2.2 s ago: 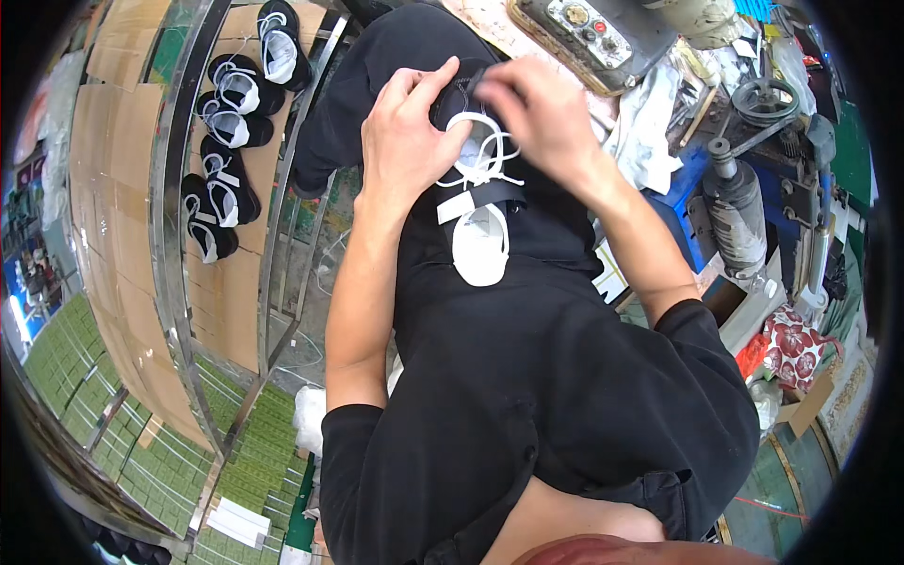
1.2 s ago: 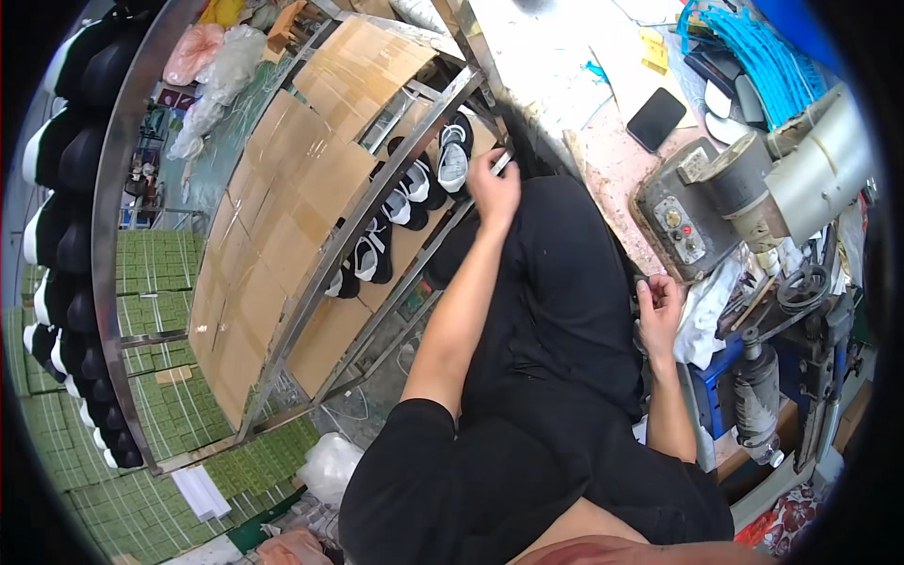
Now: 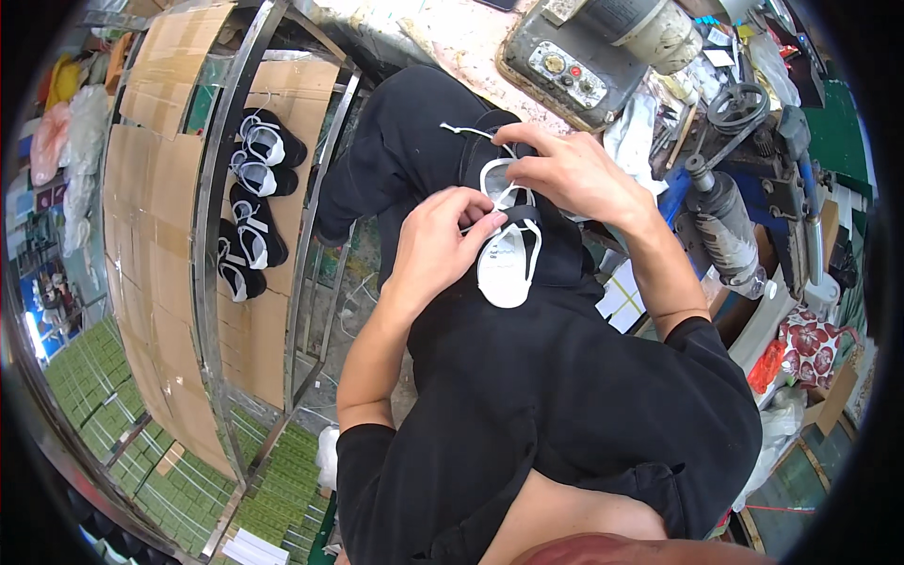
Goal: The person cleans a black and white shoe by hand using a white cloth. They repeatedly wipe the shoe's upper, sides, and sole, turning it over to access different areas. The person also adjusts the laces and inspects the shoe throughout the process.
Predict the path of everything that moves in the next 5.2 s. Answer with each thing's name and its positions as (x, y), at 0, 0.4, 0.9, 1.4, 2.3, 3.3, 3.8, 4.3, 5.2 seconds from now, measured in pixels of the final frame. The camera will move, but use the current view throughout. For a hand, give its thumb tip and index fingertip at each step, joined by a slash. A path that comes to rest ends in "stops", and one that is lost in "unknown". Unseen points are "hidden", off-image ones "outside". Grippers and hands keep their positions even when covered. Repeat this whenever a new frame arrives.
black shoe with white laces: (506, 215) (499, 213) (497, 214) (490, 221) (497, 212) (542, 90) (559, 80) (644, 121) (652, 127)
left hand: (496, 222)/(484, 208) (455, 211)/(450, 203) (476, 215)/(490, 227) (496, 198)/(500, 185) (460, 215)/(452, 189) (463, 65)/outside (490, 8)/outside (596, 96)/outside (583, 23)/(579, 35)
right hand: (531, 181)/(520, 177) (554, 218)/(548, 208) (551, 226)/(550, 224) (512, 205)/(491, 198) (543, 197)/(543, 189) (676, 141)/(676, 117) (685, 142)/(685, 124) (730, 212)/(743, 186) (771, 209)/(750, 169)

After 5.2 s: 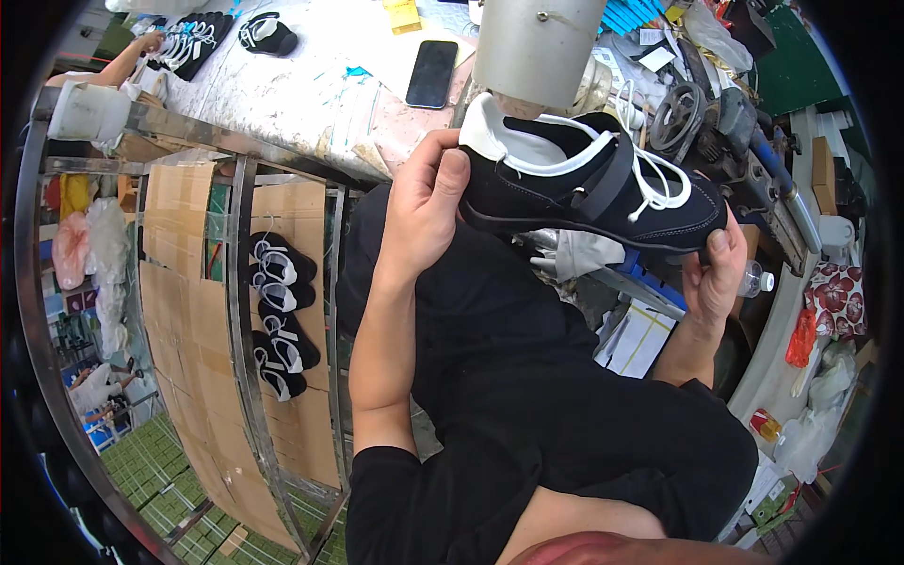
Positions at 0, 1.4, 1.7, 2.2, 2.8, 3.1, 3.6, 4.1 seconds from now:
black shoe with white laces: (590, 181) (469, 203) (490, 188) (453, 299) (465, 315) (467, 313) (489, 315) (490, 332)
small dark cleaning block: hidden (608, 199) (631, 197) (563, 262) (492, 322) (478, 341) (494, 333) (499, 335)
left hand: (461, 148)/(476, 143) (333, 233)/(332, 179) (361, 206)/(355, 150) (455, 338)/(454, 335) (462, 337)/(472, 338) (472, 335)/(472, 347) (490, 333)/(482, 346) (494, 327)/(490, 343)
right hand: (719, 226)/(699, 181) (616, 138)/(577, 169) (646, 136)/(600, 163) (469, 224)/(486, 236) (503, 326)/(487, 315) (493, 339)/(474, 332) (520, 329)/(496, 324) (516, 334)/(497, 329)

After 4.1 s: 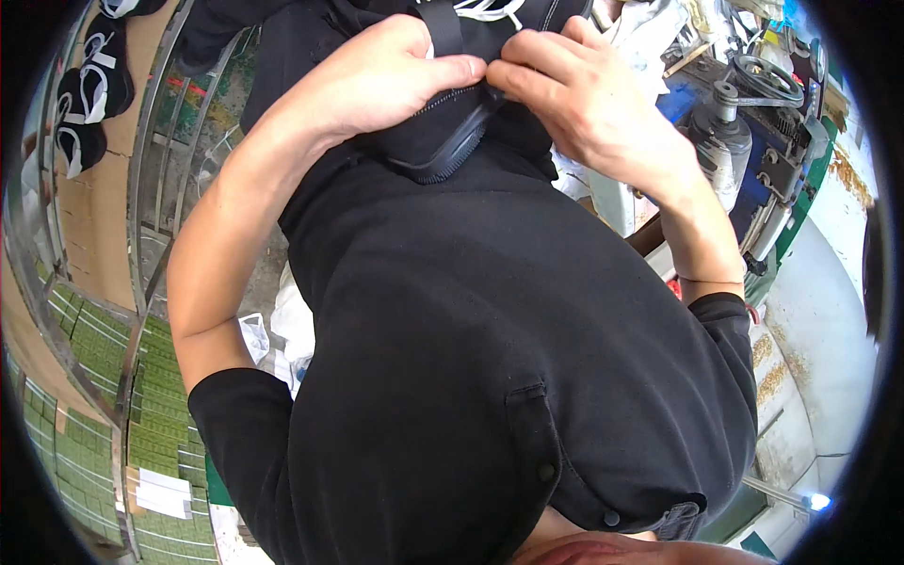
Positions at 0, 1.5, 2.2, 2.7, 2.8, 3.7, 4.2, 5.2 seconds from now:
black shoe with white laces: (463, 78) (456, 72) (449, 55) (451, 42) (450, 45) (455, 42) (442, 52) (463, 34)
small dark cleaning block: (493, 85) (499, 58) hidden hidden hidden hidden hidden (453, 121)
left hand: (478, 72)/(450, 94) (466, 61)/(465, 74) (466, 58)/(471, 58) (461, 52)/(464, 53) (463, 55)/(466, 56) (463, 54)/(464, 59) (461, 60)/(452, 77) (455, 60)/(385, 118)
right hand: (525, 98)/(497, 74) (513, 67)/(498, 52) (511, 65)/(493, 58) (502, 56)/(484, 46) (503, 62)/(484, 54) (510, 62)/(495, 51) (531, 66)/(531, 61) (495, 123)/(487, 92)

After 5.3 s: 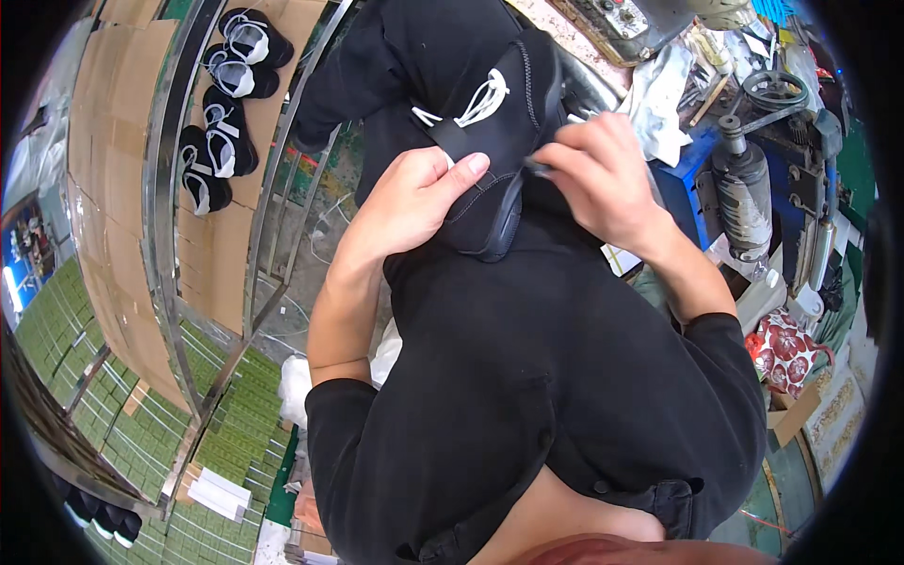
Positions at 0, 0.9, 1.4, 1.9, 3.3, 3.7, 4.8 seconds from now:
black shoe with white laces: (490, 141) (529, 119) (541, 86) (521, 64) (469, 207) (479, 216) (483, 223)
small dark cleaning block: (537, 165) hidden hidden hidden (557, 122) (496, 192) (522, 176)
left hand: (484, 162)/(450, 203) (495, 213)/(495, 203) (420, 163)/(404, 97) (438, 162)/(379, 70) (462, 214)/(490, 144) (479, 227)/(500, 150) (484, 230)/(500, 156)
right hand: (557, 181)/(546, 161) (626, 44)/(578, 34) (682, 43)/(626, 9) (662, 23)/outside (547, 130)/(548, 112) (514, 203)/(502, 178) (526, 192)/(516, 172)

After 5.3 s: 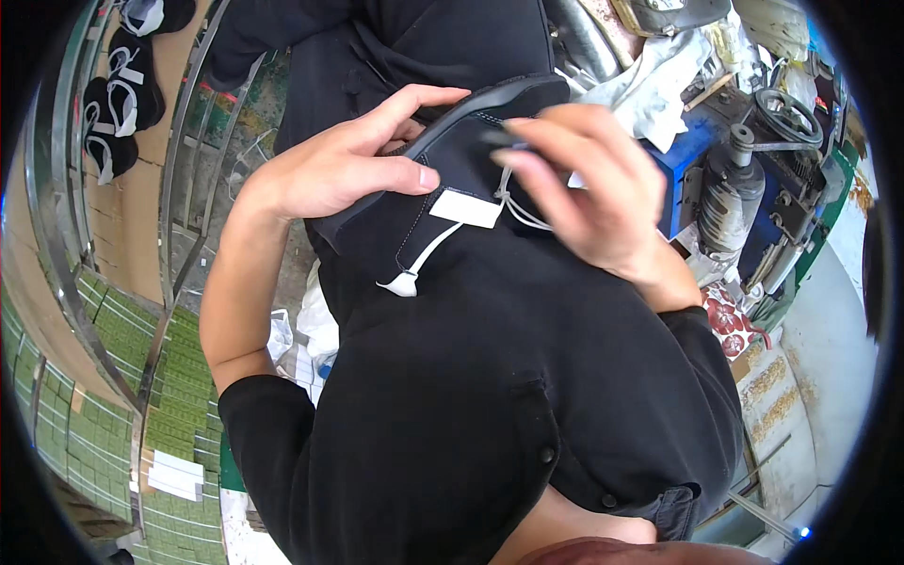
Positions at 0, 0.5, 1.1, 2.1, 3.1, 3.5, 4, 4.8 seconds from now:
black shoe with white laces: (445, 181) (441, 185) (440, 196) (426, 176) hidden hidden hidden hidden
black shoe with white laces: outside outside outside outside outside outside (402, 16) (488, 44)
small dark cleaning block: (503, 141) (502, 135) (522, 147) hidden hidden hidden hidden hidden
left hand: (436, 176)/(462, 108) (442, 163)/(458, 113) (448, 176)/(468, 112) (423, 170)/(449, 91) unknown
right hand: (516, 154)/(524, 123) (517, 164)/(508, 131) (524, 166)/(518, 142) (628, 72)/(632, 50) outside (553, 29)/(550, 13) (535, 18)/outside (542, 76)/(547, 59)

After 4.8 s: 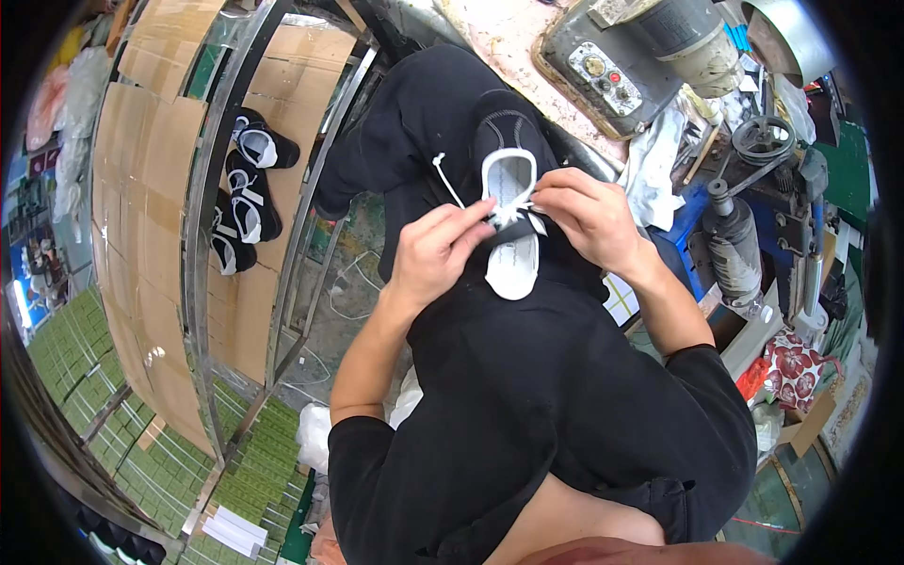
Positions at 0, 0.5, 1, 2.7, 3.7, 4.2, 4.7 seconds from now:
black shoe with white laces: (510, 195) (524, 187) (522, 177) (558, 189) (531, 219) (518, 223) (479, 230)
small dark cleaning block: hidden hidden hidden (548, 130) (533, 167) (533, 180) (537, 179)
left hand: (484, 228)/(490, 204) (496, 196)/(513, 205) (500, 198)/(502, 188) (477, 108)/(510, 113) (470, 127)/(514, 140) (457, 127)/(503, 143) (384, 139)/(435, 138)
right hand: (546, 209)/(543, 199) (540, 227)/(535, 224) (521, 200)/(505, 189) (553, 146)/(549, 121) (536, 173)/(533, 153) (527, 182)/(525, 162) (538, 195)/(541, 179)

